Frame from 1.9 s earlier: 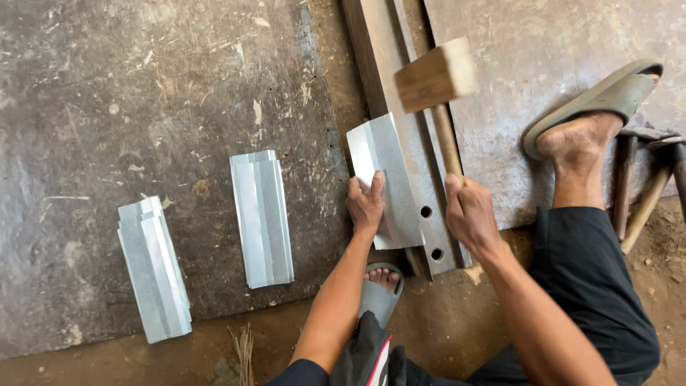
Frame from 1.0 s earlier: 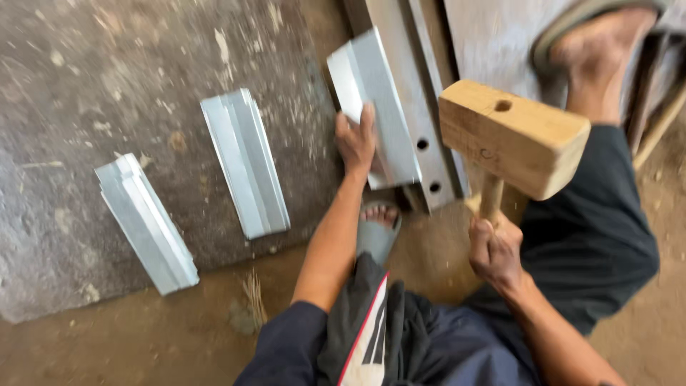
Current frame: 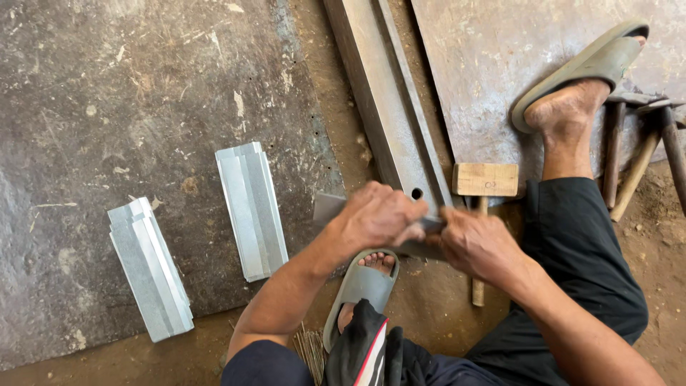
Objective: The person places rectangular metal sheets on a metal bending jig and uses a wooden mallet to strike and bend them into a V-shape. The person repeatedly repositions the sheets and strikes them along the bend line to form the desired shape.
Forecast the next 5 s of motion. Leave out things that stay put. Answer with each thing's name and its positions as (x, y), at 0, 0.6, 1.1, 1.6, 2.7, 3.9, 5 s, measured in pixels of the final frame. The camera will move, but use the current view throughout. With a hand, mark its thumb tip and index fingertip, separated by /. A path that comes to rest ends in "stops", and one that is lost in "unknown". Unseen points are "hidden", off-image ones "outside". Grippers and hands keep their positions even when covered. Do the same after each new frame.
wooden mallet: (485, 182) (485, 182) (487, 183) (488, 185) (437, 136) (416, 108) (482, 179)
creased rectangular metal sheet: (377, 227) (385, 163) (370, 151) stops
left hand: (424, 228)/(404, 214) (388, 172)/(377, 181) (371, 161)/(346, 155) (371, 161)/(347, 156) (371, 159)/(346, 154) (371, 160)/(347, 156) (354, 152)/(363, 160)
right hand: (432, 240)/(453, 236) (400, 185)/(420, 198) (471, 241)/(491, 250) (484, 265)/(479, 277) (456, 205)/(454, 229) (444, 196)/(450, 221) (473, 232)/(469, 236)

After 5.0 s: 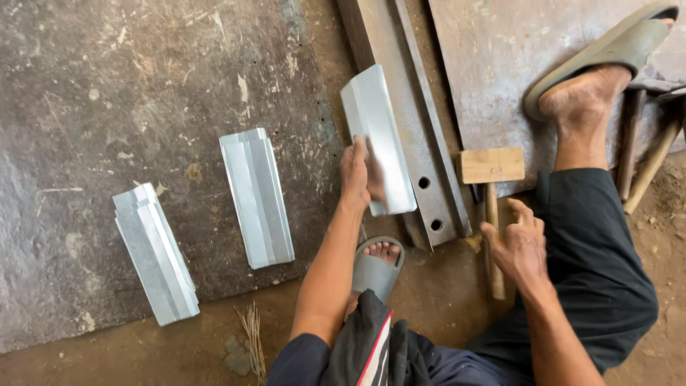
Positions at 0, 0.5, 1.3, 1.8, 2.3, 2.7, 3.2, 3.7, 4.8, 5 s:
wooden mallet: (492, 168) (492, 168) (493, 172) (507, 171) (465, 178) (458, 134) (575, 217) (444, 132) (443, 103) (447, 101)
creased rectangular metal sheet: (379, 140) (387, 155) (370, 127) (371, 126) (369, 123) (371, 125) (369, 128) (376, 145) stops
left hand: (361, 140)/(370, 148) (354, 172)/(408, 160) (386, 183)/(379, 167) (386, 182)/(378, 167) (385, 181)/(377, 164) (385, 180)/(378, 162) (385, 182)/(376, 166) (390, 201)/(382, 185) (392, 155)/(371, 104) (391, 155)/(372, 104)
right hand: (481, 222)/(477, 226) (430, 229)/(424, 228) (478, 217)/(495, 220) (494, 241)/(489, 259) (475, 253)/(472, 271) (469, 218)/(467, 245) (496, 259)/(485, 278) (423, 213)/(439, 233) (456, 172)/(461, 203) (456, 173)/(460, 203)

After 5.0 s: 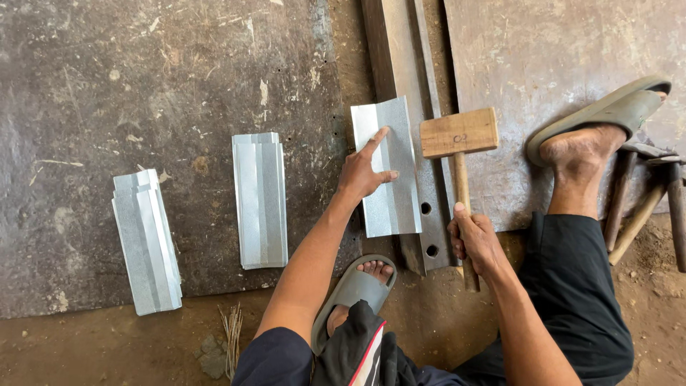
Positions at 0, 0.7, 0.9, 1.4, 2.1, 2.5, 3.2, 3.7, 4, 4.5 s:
wooden mallet: (459, 136) (453, 78) (590, 111) (438, 185) (512, 118) (469, 95) (452, 78) (419, 105) (622, 158) (562, 205)
left hand: (397, 179)/(386, 128) (396, 176)/(384, 125) (396, 180)/(384, 129) (396, 176)/(384, 127) (396, 174)/(385, 126) (396, 176)/(387, 127) (396, 172)/(386, 122) (399, 214)/(384, 163) (402, 218)/(387, 166) (401, 213)/(389, 164)
right hand: (457, 205)/(458, 234) (453, 176)/(450, 198) (491, 220)/(469, 224) (449, 264)/(455, 281) (478, 222)/(465, 236) (455, 196)/(450, 226) (443, 165)/(445, 189) (434, 183)/(440, 203) (502, 219)/(483, 234) (475, 256)/(468, 269)

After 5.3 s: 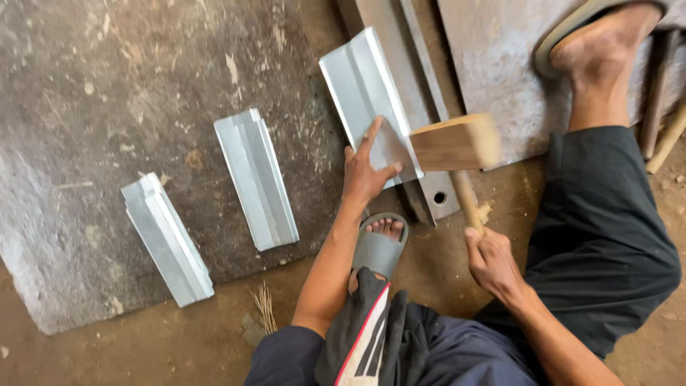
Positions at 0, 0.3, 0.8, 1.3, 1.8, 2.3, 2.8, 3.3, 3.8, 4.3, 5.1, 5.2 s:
wooden mallet: (453, 147) (479, 151) (448, 163) (662, 223) (436, 92) outside outside (493, 105) (511, 146) stops
creased rectangular metal sheet: (372, 110) (372, 110) (370, 111) (375, 111) (373, 109) (372, 110) (374, 110) (374, 108) (378, 123) (396, 199) (404, 123) (388, 102)
left hand: (402, 169)/(379, 117) (400, 171)/(379, 120) (398, 155)/(372, 108) (386, 114)/(358, 67) (386, 111)/(356, 61) (383, 112)/(354, 65) (384, 111)/(356, 62) (385, 109)/(356, 60) (366, 112)/(372, 113) (429, 178)/(437, 176) (403, 169)/(399, 159) (401, 166)/(399, 156)
right hand: (472, 235)/(476, 251) (486, 242)/(482, 266) (473, 244)/(484, 263) (564, 233)/(528, 238) (453, 183)/(461, 199) (489, 119)/(467, 146) (449, 98)/(444, 133) (483, 207)/(478, 236) (490, 212)/(512, 217) (455, 214)/(465, 219) (421, 156)/(421, 150) (420, 158)/(418, 156)

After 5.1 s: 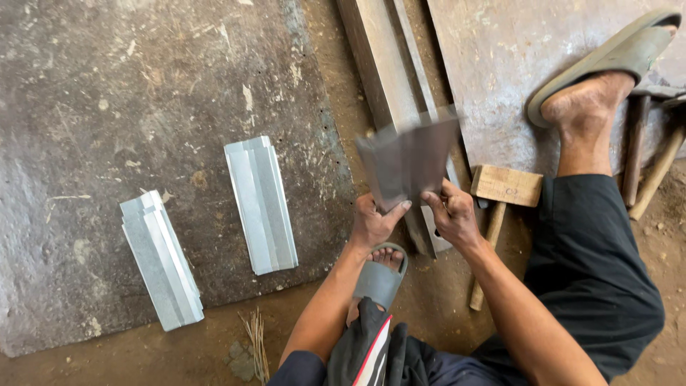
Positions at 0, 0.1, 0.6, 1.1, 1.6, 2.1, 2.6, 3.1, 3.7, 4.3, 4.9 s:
wooden mallet: (506, 189) (506, 189) (507, 189) (485, 190) (652, 298) (443, 189) (456, 166) (447, 139) (444, 123) (443, 123) (551, 46)
creased rectangular metal sheet: (408, 161) (394, 141) (373, 140) (376, 138) (376, 138) (374, 137) (381, 156) stops
left hand: (406, 204)/(401, 194) (404, 201)/(401, 192) (390, 189)/(376, 166) (391, 188)/(377, 163) (391, 185)/(379, 163) (391, 185)/(379, 163) (396, 200)/(381, 177) (387, 168)/(352, 123) (395, 169)/(371, 117) stops
right hand: (423, 192)/(423, 186) (421, 194)/(420, 192) (485, 243)/(502, 246) (488, 274)/(483, 289) (501, 260)/(488, 273) (455, 268)/(463, 282) (456, 232)/(464, 267) (424, 215)/(440, 234) (460, 193)/(465, 223) (458, 192)/(466, 222) (495, 192)/(478, 208)

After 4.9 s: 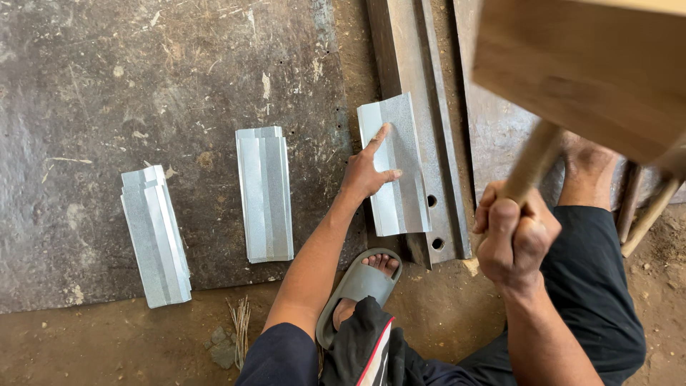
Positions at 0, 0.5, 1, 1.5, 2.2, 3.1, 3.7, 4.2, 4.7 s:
wooden mallet: (584, 80) (594, 144) (565, 203) (482, 171) (649, 203) (645, 186) (449, 123) (452, 148) (623, 176)
left hand: (401, 177)/(386, 124) (400, 176)/(386, 123) (399, 174)/(384, 124) (400, 172)/(386, 121) (399, 173)/(387, 121) (398, 171)/(388, 118) (398, 178)/(382, 131) (405, 192)/(390, 138) (405, 192)/(391, 137)
right hand: (507, 212)/(486, 226) (485, 214)/(474, 220) (490, 260)/(477, 270) (471, 251)/(465, 268) (488, 206)/(480, 206) (528, 190)/(499, 187) (418, 212)/(443, 231) (447, 216)/(451, 244) (493, 239)/(482, 250)

